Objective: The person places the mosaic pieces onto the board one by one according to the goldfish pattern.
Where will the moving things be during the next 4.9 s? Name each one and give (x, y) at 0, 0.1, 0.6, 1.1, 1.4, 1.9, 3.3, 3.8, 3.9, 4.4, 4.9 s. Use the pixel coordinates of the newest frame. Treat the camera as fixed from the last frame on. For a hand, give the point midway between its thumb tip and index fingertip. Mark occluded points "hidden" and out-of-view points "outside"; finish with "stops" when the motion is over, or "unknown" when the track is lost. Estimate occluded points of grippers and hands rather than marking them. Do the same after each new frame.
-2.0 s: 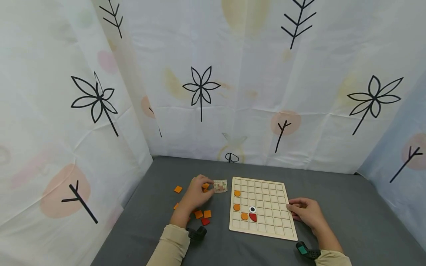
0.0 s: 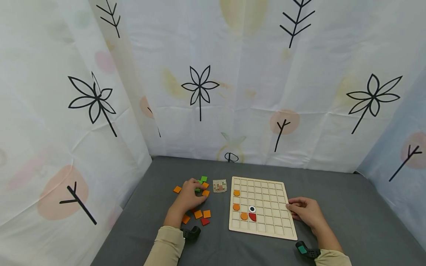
orange square mosaic tile: (206, 193) (206, 194) (206, 194) (210, 192) (224, 193) (248, 199) (252, 202) stops
left hand: (205, 195) (205, 195) (206, 197) (209, 194) (224, 195) (248, 201) (249, 201) (245, 197) (241, 197) (210, 194) (195, 202)

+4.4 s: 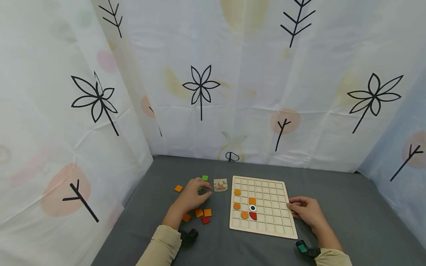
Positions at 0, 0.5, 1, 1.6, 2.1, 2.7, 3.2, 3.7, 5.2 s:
red quarter-circle mosaic tile: (194, 207) (194, 207) (194, 207) (194, 206) (195, 206) (197, 203) (214, 193) (239, 190) (252, 194)
left hand: (211, 193) (196, 201) (194, 206) (194, 207) (194, 207) (195, 205) (213, 198) (239, 194) (249, 197)

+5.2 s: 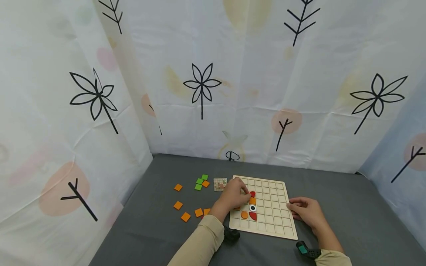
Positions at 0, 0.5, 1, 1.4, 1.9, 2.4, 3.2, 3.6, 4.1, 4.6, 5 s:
orange square mosaic tile: (178, 188) (178, 188) (178, 188) (178, 188) (178, 188) (178, 187) (178, 187) (178, 188) (187, 185) (226, 184) (251, 194)
left hand: (249, 197) (250, 196) (249, 195) (229, 190) (192, 183) (178, 186) (176, 190) (176, 191) (186, 188) (224, 187) (250, 196)

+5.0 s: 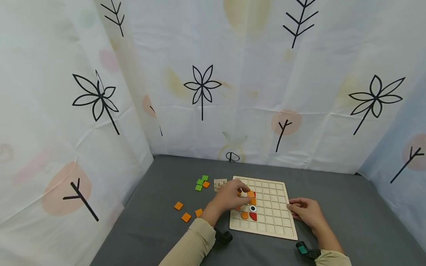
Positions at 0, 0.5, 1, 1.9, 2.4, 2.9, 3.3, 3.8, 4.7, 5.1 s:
orange square mosaic tile: (251, 194) (260, 200) stops
left hand: (250, 196) (260, 202) (260, 203) (258, 203) (241, 192) (223, 185) (211, 181) (206, 184) (206, 187) (206, 189)

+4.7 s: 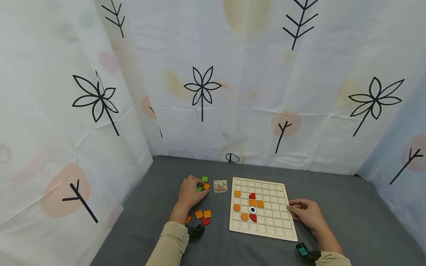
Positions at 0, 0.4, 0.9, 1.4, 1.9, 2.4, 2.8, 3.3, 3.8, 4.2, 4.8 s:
orange square mosaic tile: (206, 186) (206, 187) (207, 186) (210, 185) (230, 188) (251, 199) (260, 210) stops
left hand: (205, 188) (206, 190) (206, 188) (210, 188) (229, 191) (251, 201) (260, 211) (261, 214) (261, 213) (261, 212) (256, 209)

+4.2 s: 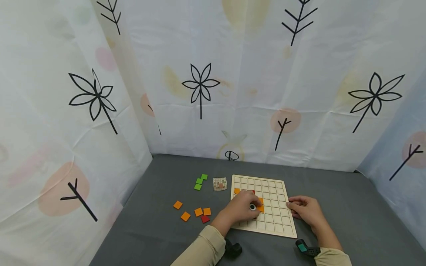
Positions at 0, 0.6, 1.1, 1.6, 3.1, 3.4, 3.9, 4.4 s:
orange square mosaic tile: (178, 205) (178, 205) (178, 205) (178, 205) (178, 205) (178, 205) (183, 200) (213, 195)
left hand: (260, 210) (256, 207) (221, 197) (183, 201) (176, 210) (177, 210) (182, 204) (212, 198)

